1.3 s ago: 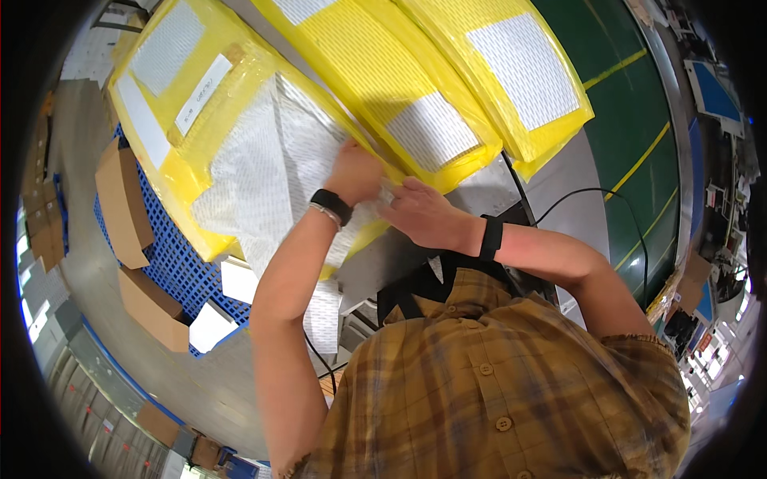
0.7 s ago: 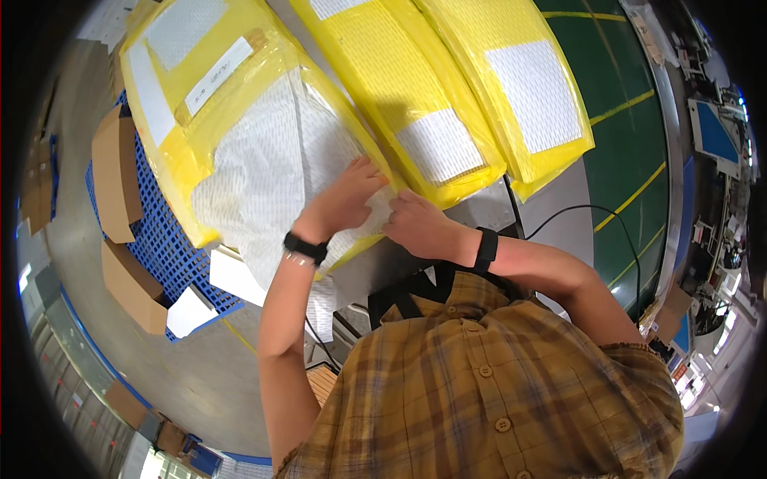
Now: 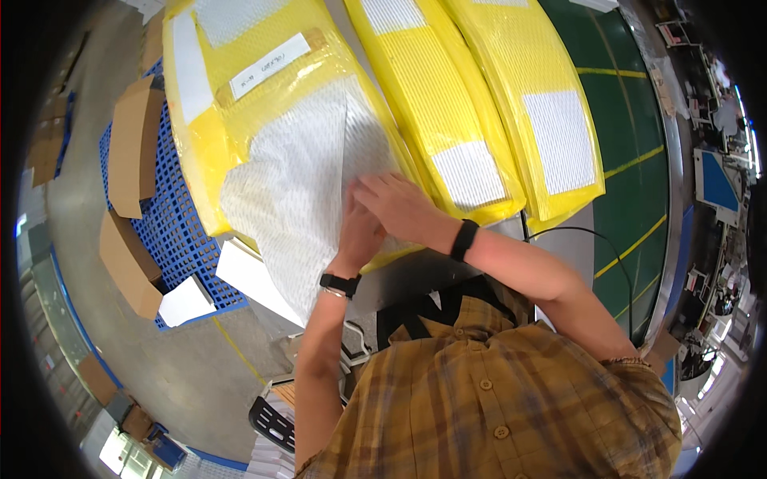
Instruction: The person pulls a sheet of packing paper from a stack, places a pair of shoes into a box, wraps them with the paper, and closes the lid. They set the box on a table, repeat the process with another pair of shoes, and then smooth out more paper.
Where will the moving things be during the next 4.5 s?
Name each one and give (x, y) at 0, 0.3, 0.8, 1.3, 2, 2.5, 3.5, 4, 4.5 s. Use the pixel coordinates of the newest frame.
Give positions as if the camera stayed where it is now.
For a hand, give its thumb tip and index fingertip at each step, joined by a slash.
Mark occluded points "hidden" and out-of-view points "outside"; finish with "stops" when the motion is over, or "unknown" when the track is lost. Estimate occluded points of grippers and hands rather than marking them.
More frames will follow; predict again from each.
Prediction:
white packing paper sheet: (300, 198) (298, 197) (301, 199) (321, 197) (342, 197) (340, 209) (325, 198) stops
left hand: (384, 222)/(385, 193) (356, 205)/(333, 189) (334, 191)/(316, 181) (248, 207)/(234, 197) (297, 173)/(264, 178) (291, 226)/(270, 222) (397, 233)/(405, 218) (384, 234)/(394, 226) (401, 218)/(404, 210)
right hand: (374, 219)/(367, 201) (361, 182)/(356, 139) (353, 156)/(350, 120) (390, 152)/(406, 127) (391, 148)/(394, 128) (398, 178)/(418, 148) (436, 257)/(437, 246) (437, 249)/(434, 239) (419, 225)/(425, 218)

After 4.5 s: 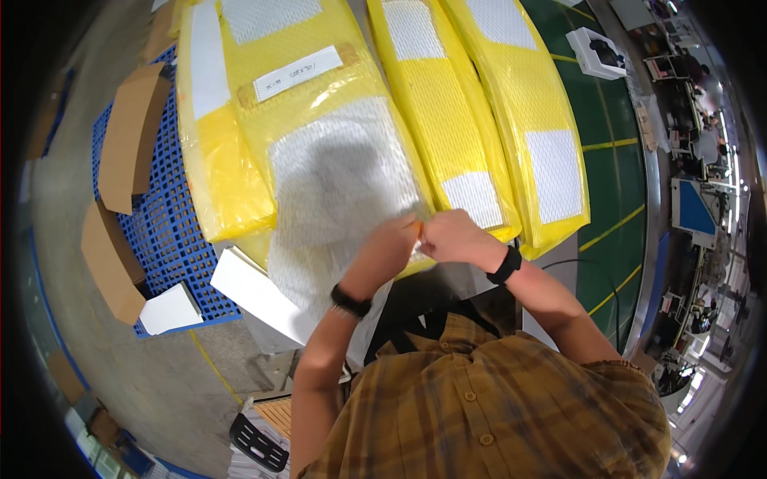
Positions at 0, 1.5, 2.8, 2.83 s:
left hand: (412, 242)/(414, 234) (483, 225)/(468, 200) (446, 203)/(412, 190) (447, 202)/(413, 188)
right hand: (427, 249)/(433, 243) (481, 194)/(505, 181) (528, 315)/(528, 306) (526, 317)/(526, 308)

